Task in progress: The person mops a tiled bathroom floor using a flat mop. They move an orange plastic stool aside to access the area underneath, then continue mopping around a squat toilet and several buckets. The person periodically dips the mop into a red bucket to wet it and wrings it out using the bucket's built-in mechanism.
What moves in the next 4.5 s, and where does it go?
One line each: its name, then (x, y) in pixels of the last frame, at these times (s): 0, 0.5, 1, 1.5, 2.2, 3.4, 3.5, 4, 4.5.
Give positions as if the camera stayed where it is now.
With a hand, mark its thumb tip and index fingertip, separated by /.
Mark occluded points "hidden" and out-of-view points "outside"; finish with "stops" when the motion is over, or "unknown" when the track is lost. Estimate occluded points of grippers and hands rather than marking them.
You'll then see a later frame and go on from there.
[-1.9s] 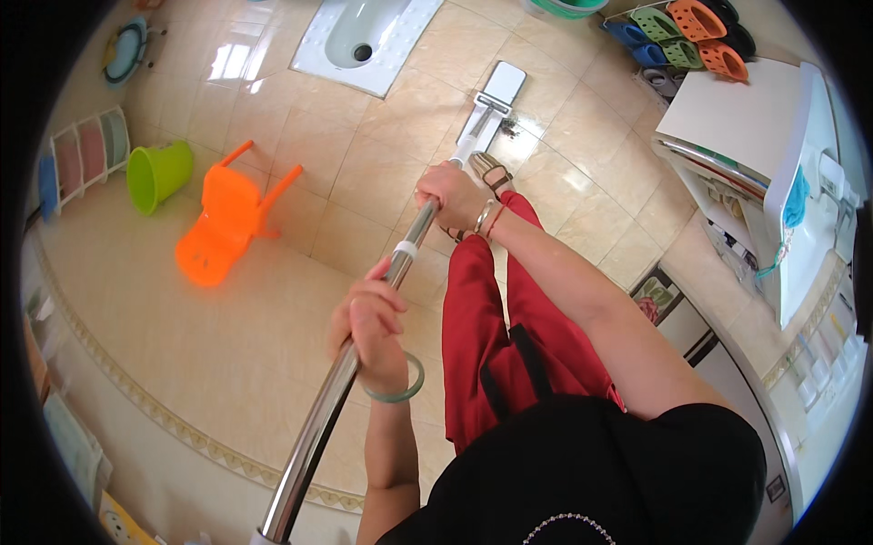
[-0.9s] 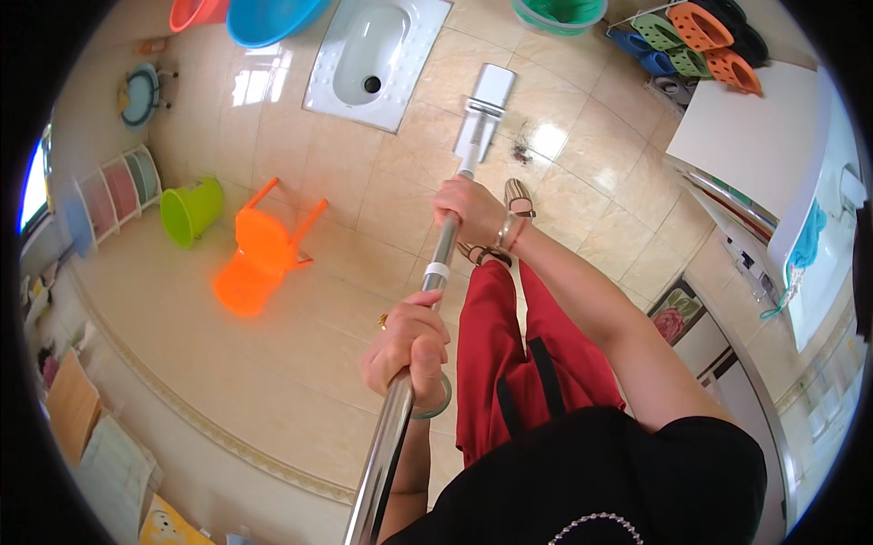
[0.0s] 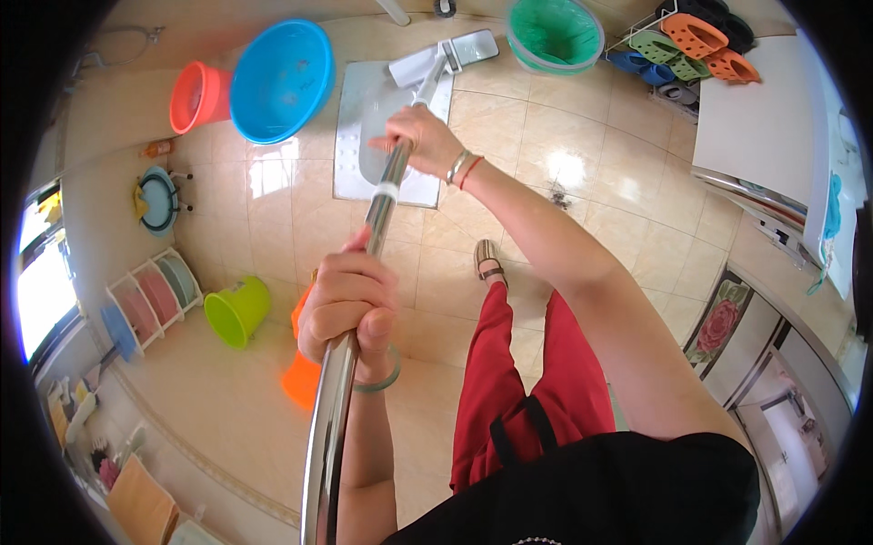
flat mop with metal handle: (391, 174) (383, 120) (417, 238) (522, 310) (644, 190) (631, 320) (658, 315) (679, 300) (583, 286)
left hand: (383, 314)/(371, 309) (317, 194)/(338, 231) (334, 354)/(355, 397) (489, 439)/(482, 465) (663, 279)/(638, 296) (672, 467)/(633, 464) (698, 451)/(665, 440) (697, 363)/(679, 374) (592, 392)/(568, 403)
right hand: (372, 150)/(403, 148) (373, 101)/(395, 108) (420, 208)/(422, 209) (498, 269)/(511, 274) (609, 148)/(618, 166) (585, 271)/(592, 280) (614, 260)/(619, 273) (649, 267)/(655, 275) (556, 241)/(559, 263)

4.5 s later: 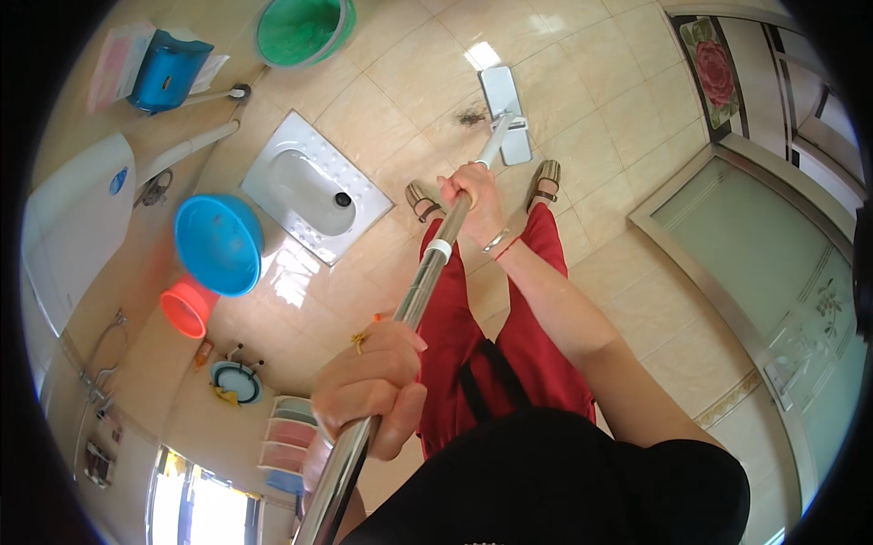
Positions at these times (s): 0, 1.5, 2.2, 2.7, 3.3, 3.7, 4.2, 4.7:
flat mop with metal handle: (447, 232) (464, 135) (302, 297) (477, 189) (519, 162) (330, 268) (285, 261) (366, 261)
left hand: (425, 380)/(385, 409) (436, 249)/(407, 282) (266, 421)/(273, 444) (434, 333)/(408, 354) (494, 262)/(475, 293) (282, 415)/(282, 445) (200, 412)/(229, 420) (320, 471)/(345, 488)
right hand: (442, 182)/(461, 196) (467, 102)/(484, 114) (321, 246)/(327, 248) (482, 152)/(491, 159) (512, 136)/(515, 141) (344, 215)/(351, 222) (304, 228)/(308, 221) (365, 221)/(366, 218)

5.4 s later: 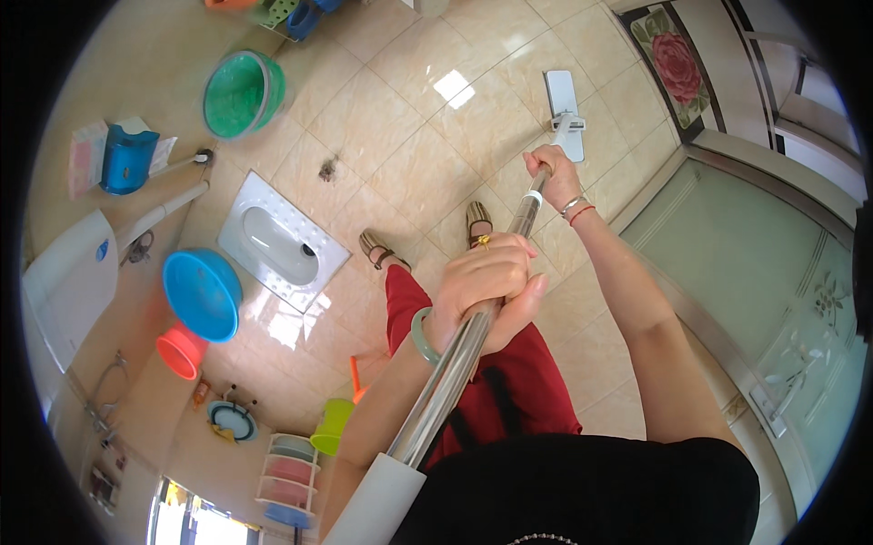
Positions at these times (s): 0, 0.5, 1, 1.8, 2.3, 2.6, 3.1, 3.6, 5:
flat mop with metal handle: (535, 191) (338, 232) (246, 351) (453, 94) (472, 64) (369, 174) (274, 353) (285, 344) (276, 380)
left hand: (531, 280)/(503, 303) (267, 363)/(257, 393) (208, 456)/(220, 474) (418, 186)/(396, 232) (443, 107)/(435, 143) (292, 304)/(308, 338) (244, 461)/(258, 479) (246, 468)/(265, 481) (297, 510)/(274, 512)
right hand: (528, 164)/(531, 170) (370, 191)/(372, 195) (275, 303)/(272, 303) (465, 86)/(469, 88) (472, 63)/(473, 64) (390, 147)/(388, 146) (296, 303)/(295, 303) (313, 287)/(317, 287) (293, 330)/(304, 324)

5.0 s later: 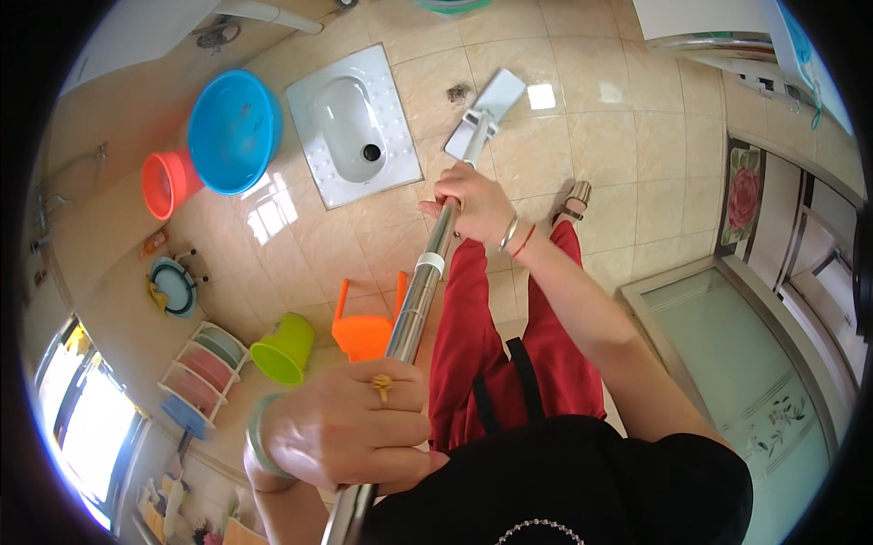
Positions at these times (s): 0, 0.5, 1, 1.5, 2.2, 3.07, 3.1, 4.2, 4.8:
flat mop with metal handle: (438, 243) (411, 235) (424, 201) (324, 190) (378, 192) (457, 266) (458, 261) (454, 320) (487, 273)
dark clump of hair and debris: (457, 94) (457, 94) (463, 79) (480, 74) stops
left hand: (430, 452)/(383, 455) (313, 491)/(293, 443) (342, 400)/(284, 405) (164, 427)/(190, 407) (316, 413)/(296, 399) (390, 505)/(389, 471) (381, 495)/(384, 467) (438, 326)/(461, 303) (426, 115)/(463, 110)
right hand: (426, 205)/(449, 206) (389, 196)/(409, 211) (391, 176)/(411, 182) (313, 158)/(337, 171) (387, 146)/(405, 155) (459, 231)/(459, 232) (459, 227)/(459, 228) (470, 283)/(463, 273) (488, 196)/(475, 213)

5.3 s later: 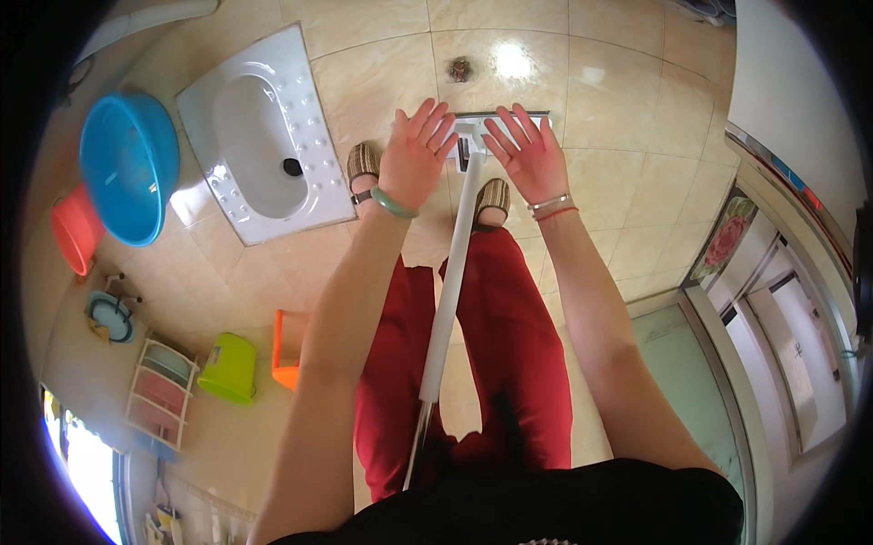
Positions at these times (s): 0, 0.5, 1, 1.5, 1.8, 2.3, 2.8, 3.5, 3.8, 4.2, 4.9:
flat mop with metal handle: (438, 354) (438, 354) (438, 354) (438, 354) (438, 354) (438, 354) (438, 354) (438, 354) (415, 349) (426, 332) (458, 218)
dark clump of hair and debris: (460, 69) (460, 69) (460, 72) (461, 78) (464, 83) outside outside outside outside outside hidden
left hand: (398, 110)/(434, 101) (432, 57)/(438, 61) (449, 55)/(453, 62) (442, 57)/(456, 69) (433, 51)/(457, 69) outside outside (398, 147)/(419, 140) (393, 186)/(427, 193) (432, 244)/(428, 244) (467, 240)/(445, 229)
right hand: (547, 116)/(512, 105) (508, 67)/(491, 69) (487, 61)/(471, 63) (482, 63)/(464, 69) (498, 61)/(470, 69) outside outside (459, 195)/(470, 168) (434, 245)/(463, 211) (437, 279)/(464, 248) (450, 309)/(454, 280)

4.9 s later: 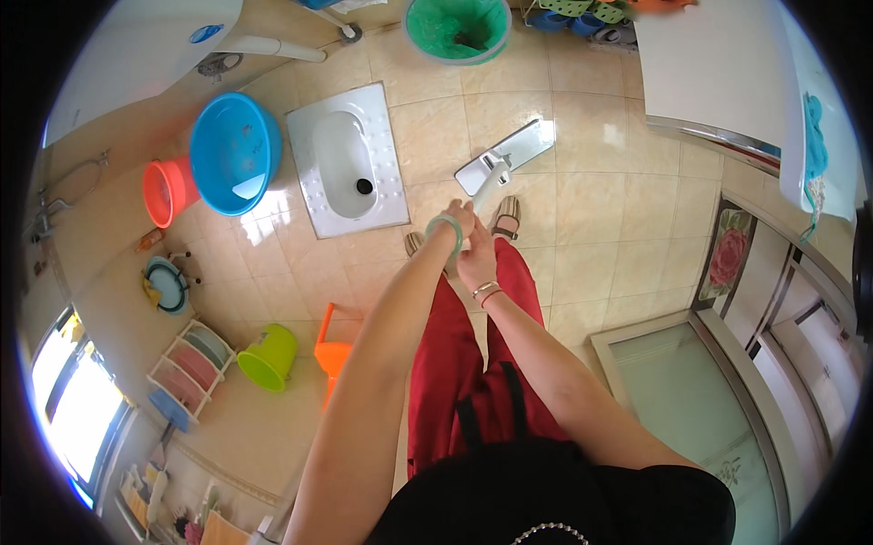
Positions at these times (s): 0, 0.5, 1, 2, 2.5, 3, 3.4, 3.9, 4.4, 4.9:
flat mop with metal handle: (472, 210) (386, 255) (389, 249) (404, 253) (343, 285) (310, 297) (287, 331) (307, 361) (289, 401) (216, 407)
left hand: (472, 206)/(461, 207) (465, 228)/(461, 217) (407, 261)/(394, 241) (359, 292)/(344, 314) (285, 334)/(279, 355) (268, 351)/(259, 368) (226, 390)/(234, 408) (228, 461)/(247, 472) (221, 494)/(236, 502) (183, 490)/(191, 491)
right hand: (460, 241)/(461, 218) (421, 216)/(428, 211) (431, 219)/(425, 212) (387, 232)/(395, 234) (317, 274)/(321, 275) (277, 297)/(280, 298) (260, 330)/(261, 327) (300, 312)/(300, 322) (261, 361)/(265, 371) (181, 376)/(187, 378)

